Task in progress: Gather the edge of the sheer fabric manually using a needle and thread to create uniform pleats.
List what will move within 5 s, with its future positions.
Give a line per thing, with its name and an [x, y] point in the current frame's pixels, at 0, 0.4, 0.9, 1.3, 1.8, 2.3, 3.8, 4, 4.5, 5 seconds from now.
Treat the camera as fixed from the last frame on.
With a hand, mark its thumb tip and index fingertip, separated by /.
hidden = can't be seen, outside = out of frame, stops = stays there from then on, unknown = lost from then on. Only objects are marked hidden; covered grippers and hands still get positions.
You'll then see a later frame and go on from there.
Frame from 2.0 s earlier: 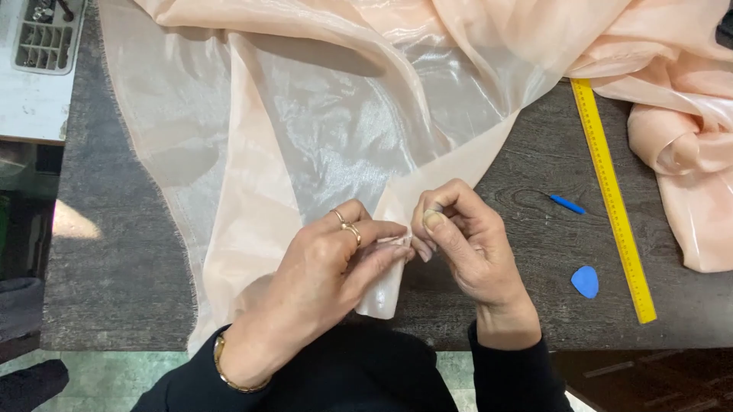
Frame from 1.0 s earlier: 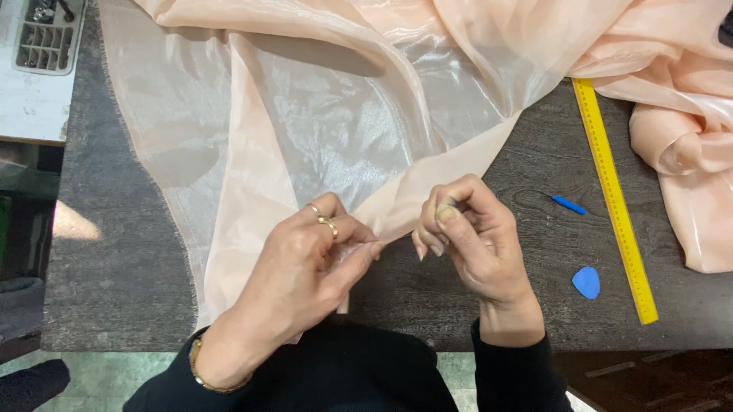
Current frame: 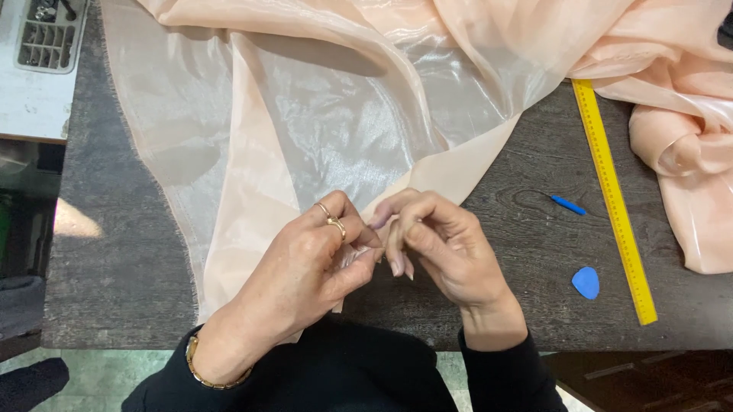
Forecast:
left hand: [373, 259]/[375, 258] [369, 249]/[369, 201] [378, 250]/[381, 234] [384, 260]/[401, 234] [366, 240]/[371, 234] [349, 236]/[354, 236] [357, 254]/[368, 207] [388, 302]/[407, 209] [403, 242]/[413, 233] [371, 231]/[374, 233]
right hand: [409, 225]/[402, 240] [439, 205]/[447, 215] [483, 199]/[484, 215] [474, 201]/[478, 219] [477, 197]/[476, 213] [491, 193]/[488, 209] [466, 206]/[473, 224] [466, 205]/[471, 224] [450, 208]/[453, 224] [462, 202]/[465, 219]

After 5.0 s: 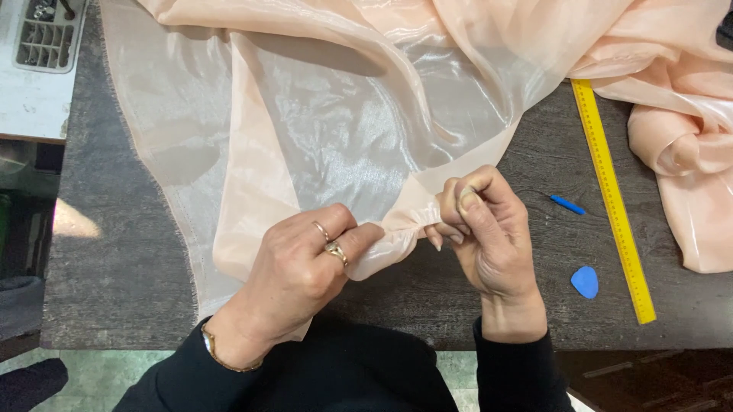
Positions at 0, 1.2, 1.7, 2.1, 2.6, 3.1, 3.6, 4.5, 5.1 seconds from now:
left hand: [373, 226]/[376, 229] [338, 235]/[349, 231] [315, 238]/[319, 231] [377, 232]/[398, 214] [398, 231]/[407, 219] [367, 232]/[365, 230] [328, 225]/[335, 232] [364, 229]/[374, 206] [384, 230]/[405, 224]
right hand: [465, 198]/[468, 214] [488, 191]/[485, 210] [498, 187]/[497, 206] [458, 192]/[463, 213] [436, 199]/[443, 221] [455, 192]/[462, 216] [473, 188]/[475, 211] [458, 186]/[463, 208] [435, 196]/[442, 218]

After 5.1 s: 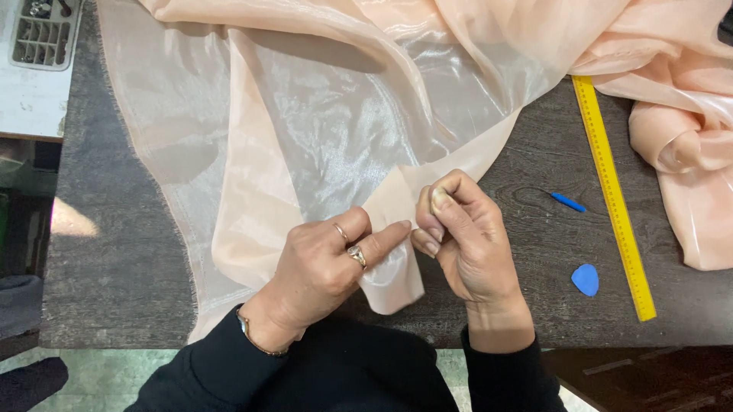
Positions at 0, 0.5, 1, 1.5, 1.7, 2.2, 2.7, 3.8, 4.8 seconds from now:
left hand: [384, 228]/[405, 222] [360, 234]/[368, 229] [390, 236]/[401, 226] [359, 227]/[371, 227] [360, 227]/[373, 227] [367, 236]/[376, 229] [356, 237]/[359, 229] [346, 216]/[368, 200] [377, 223]/[373, 225]
right hand: [434, 194]/[442, 216] [446, 190]/[453, 213] [431, 197]/[438, 219] [404, 239]/[393, 221] [407, 248]/[410, 256] [413, 216]/[417, 234] [483, 191]/[484, 211] [511, 168]/[516, 198] [494, 169]/[503, 189]

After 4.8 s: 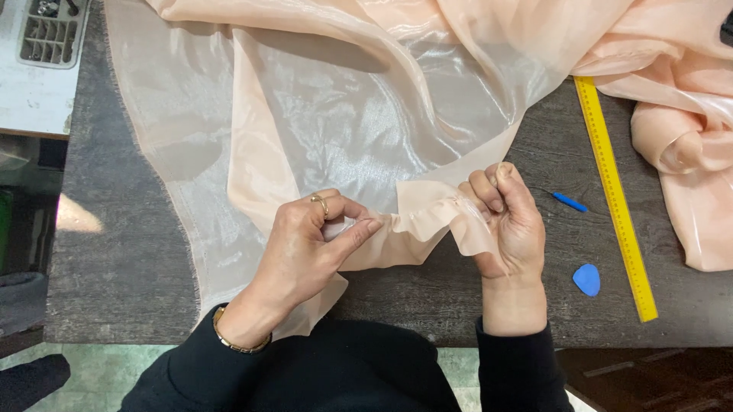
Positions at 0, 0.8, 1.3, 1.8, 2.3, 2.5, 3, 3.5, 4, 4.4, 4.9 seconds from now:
left hand: [378, 222]/[375, 224] [350, 221]/[350, 221] [364, 232]/[367, 203] [383, 222]/[386, 222] [358, 222]/[355, 228] [347, 221]/[344, 227] [331, 224]/[321, 232] [408, 227]/[422, 199] [387, 227]/[395, 223] [388, 221]/[404, 205] [381, 231]/[390, 227]
right hand: [495, 169]/[504, 189] [508, 168]/[514, 190] [502, 168]/[511, 191] [486, 170]/[493, 190] [494, 170]/[502, 190] [497, 171]/[504, 191] [498, 170]/[505, 190] [475, 174]/[483, 193] [473, 172]/[481, 191] [470, 171]/[479, 190] [480, 175]/[489, 196]

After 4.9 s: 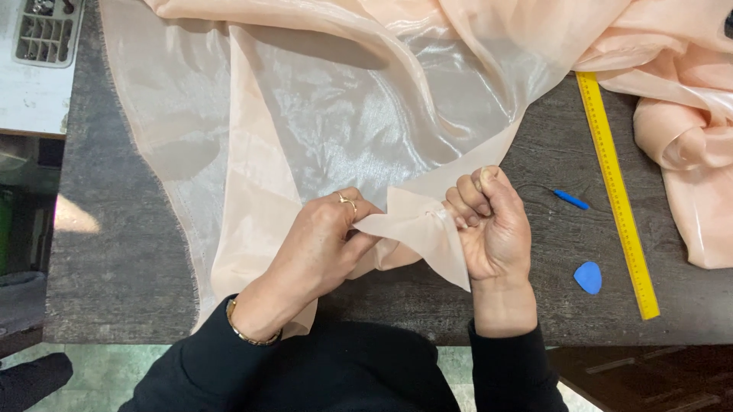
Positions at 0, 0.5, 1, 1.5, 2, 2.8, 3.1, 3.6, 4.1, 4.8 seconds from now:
left hand: [380, 230]/[389, 226] [364, 227]/[365, 225] [338, 232]/[336, 237] [315, 231]/[307, 229] [387, 239]/[440, 199] [393, 237]/[387, 246] [385, 242]/[377, 252] [349, 254]/[325, 266] [361, 246]/[363, 241] [381, 232]/[344, 255]
right hand: [480, 173]/[489, 195] [487, 171]/[497, 192] [500, 170]/[510, 193] [501, 172]/[510, 195] [479, 177]/[488, 197] [484, 174]/[496, 196] [488, 174]/[499, 195] [495, 173]/[506, 193] [492, 169]/[504, 191] [436, 196]/[432, 196]

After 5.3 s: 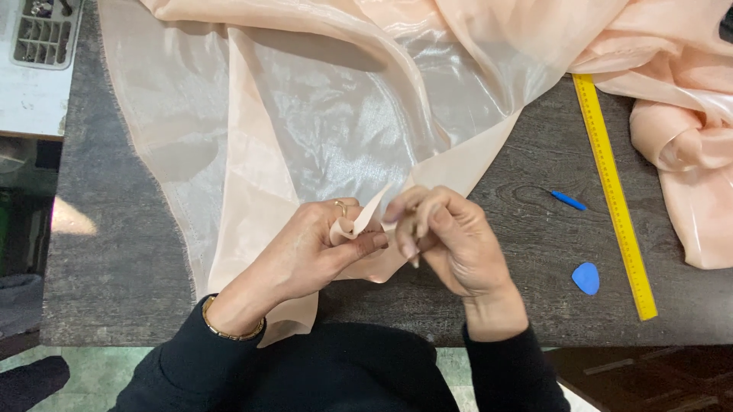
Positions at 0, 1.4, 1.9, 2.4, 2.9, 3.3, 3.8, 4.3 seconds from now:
left hand: [381, 236]/[349, 257] [368, 237]/[369, 235] [340, 229]/[348, 221] [376, 237]/[382, 233] [359, 236]/[329, 262] [326, 219]/[328, 225] [322, 217]/[328, 210] [350, 233]/[375, 203]
right hand: [430, 206]/[418, 235] [455, 176]/[464, 205] [472, 170]/[480, 200] [464, 175]/[470, 203] [486, 169]/[496, 200] [529, 161]/[536, 193] [611, 181]/[612, 207] [400, 205]/[397, 138]

